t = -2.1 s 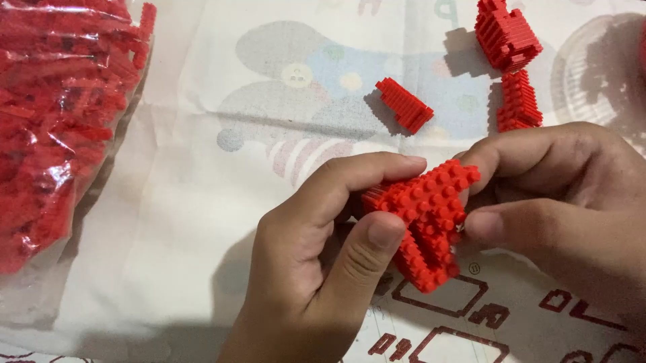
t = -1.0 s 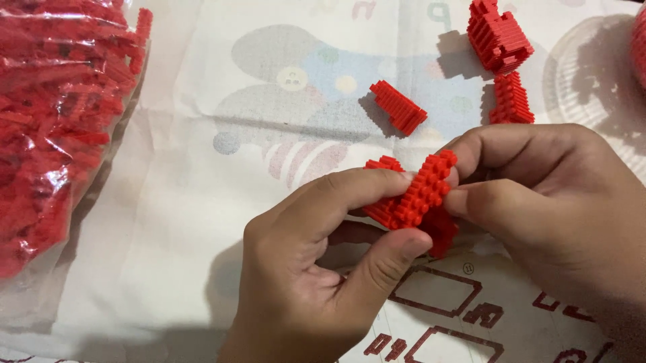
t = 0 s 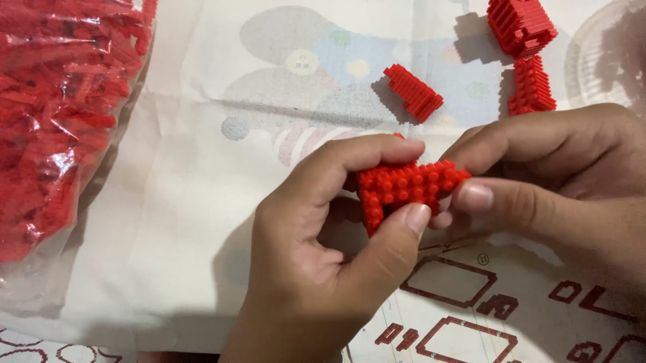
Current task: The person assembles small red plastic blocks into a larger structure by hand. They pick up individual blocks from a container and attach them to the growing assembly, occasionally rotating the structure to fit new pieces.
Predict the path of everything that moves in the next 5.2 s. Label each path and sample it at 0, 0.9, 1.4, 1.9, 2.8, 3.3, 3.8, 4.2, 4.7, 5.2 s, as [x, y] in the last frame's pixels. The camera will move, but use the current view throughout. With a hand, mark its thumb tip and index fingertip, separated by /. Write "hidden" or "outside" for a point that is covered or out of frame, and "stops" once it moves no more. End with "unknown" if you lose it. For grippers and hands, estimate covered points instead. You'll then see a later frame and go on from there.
red studded block assembly: [404, 188] [369, 172] [361, 183] [372, 191] [371, 182] [368, 168] [388, 179] [393, 174] [399, 174] [380, 150]
ridged red block section: [531, 87] [531, 87] [531, 87] [531, 87] [531, 87] [531, 87] [531, 87] [580, 79] [549, 83] [549, 83]
left hand: [416, 223]/[418, 157] [394, 197]/[379, 148] [381, 194]/[385, 168] [383, 198]/[394, 180] [346, 173]/[384, 143] [369, 228]/[383, 125] [417, 247]/[396, 131] [434, 248]/[402, 122] [428, 244]/[402, 126] [406, 210]/[381, 109]
right hand: [466, 202]/[437, 197] [540, 59]/[454, 138] [535, 65]/[451, 143] [477, 180]/[443, 178] [632, 71]/[622, 69] [599, 128]/[596, 126] [618, 136]/[625, 120] [591, 126]/[581, 101] [583, 160]/[565, 144] [571, 137]/[568, 110]

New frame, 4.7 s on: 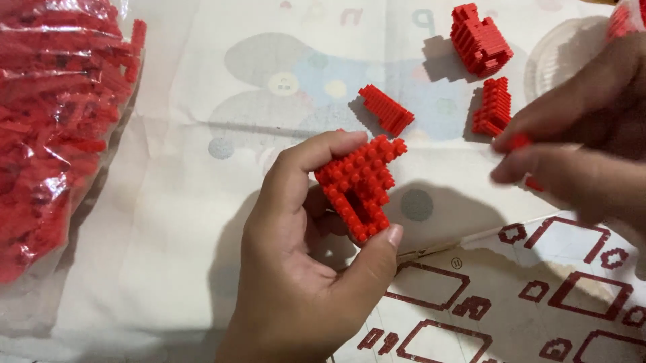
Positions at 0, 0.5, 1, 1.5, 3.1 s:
red studded block assembly: [359, 185] [340, 165] [345, 165] [348, 169] [345, 181]
tiny red block: [520, 142] [518, 137] [547, 114] [559, 104] [488, 163]
left hand: [386, 243]/[359, 144] [361, 213]/[342, 131] [344, 209]/[341, 139] [340, 206]/[343, 142] [325, 201]/[338, 146]
right hand: [529, 168]/[514, 155] [521, 148]/[515, 125] [535, 132]/[529, 153] [539, 132]/[546, 165] [504, 169]/[489, 149]

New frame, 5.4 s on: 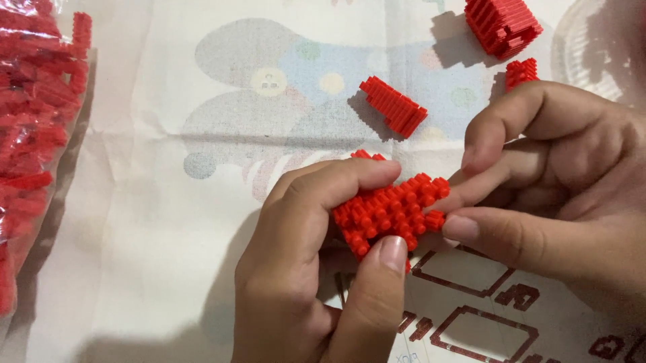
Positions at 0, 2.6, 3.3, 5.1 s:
left hand: [391, 256]/[390, 179] [395, 262]/[382, 197] [389, 258]/[376, 193] [382, 255]/[361, 190]
right hand: [455, 229]/[471, 165] [453, 235]/[436, 220] [445, 243]/[429, 223] unknown

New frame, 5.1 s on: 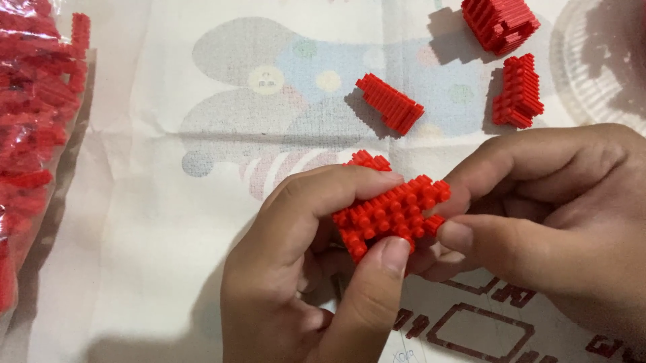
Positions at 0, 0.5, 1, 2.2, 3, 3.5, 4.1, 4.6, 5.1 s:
red studded block assembly: [388, 213] [388, 217] [388, 220] [381, 211] [337, 204] [338, 203] [344, 201] [334, 205] [364, 242]
tiny red block: hidden hidden hidden [427, 222] [384, 202] [385, 203] [391, 203] [380, 203] [402, 222]
left hand: [383, 253]/[362, 187] [377, 252]/[356, 187] [378, 256]/[356, 190] [362, 255]/[337, 189] [354, 247]/[326, 184] [354, 244]/[327, 182] [348, 245]/[322, 181] [344, 242]/[318, 179] [387, 267]/[385, 212]

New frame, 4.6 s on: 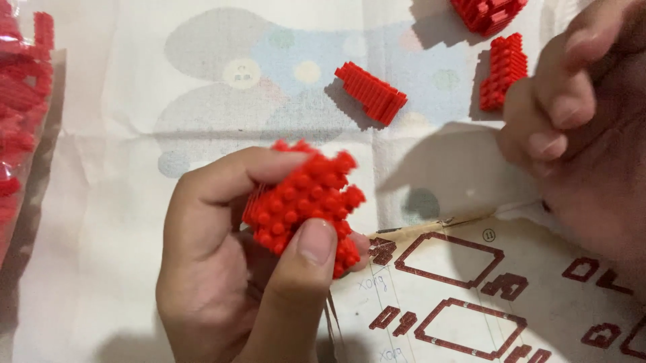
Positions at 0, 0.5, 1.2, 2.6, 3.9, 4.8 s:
red studded block assembly: [303, 202] [332, 241] [306, 221] [295, 217] [288, 217] [287, 213]
tiny red block: [352, 198] [372, 217] [332, 203] [320, 199] [313, 197] [311, 194]
left hand: [313, 241]/[287, 175] [358, 266]/[354, 207] [319, 234]/[312, 191] [307, 230]/[302, 187] [303, 226]/[295, 185] [299, 224]/[291, 182]
right hand: [642, 46]/[590, 56] outside outside outside outside outside

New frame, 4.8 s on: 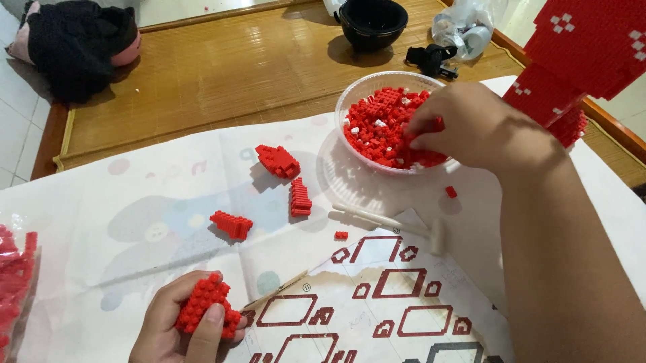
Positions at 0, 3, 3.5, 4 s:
red studded block assembly: [207, 306] [219, 300] [219, 300] [248, 298]
small red block piece: [429, 126] hidden hidden [289, 276]
left hand: [215, 311]/[210, 284] [222, 315]/[235, 290] [222, 315]/[238, 291] [222, 317]/[242, 298]

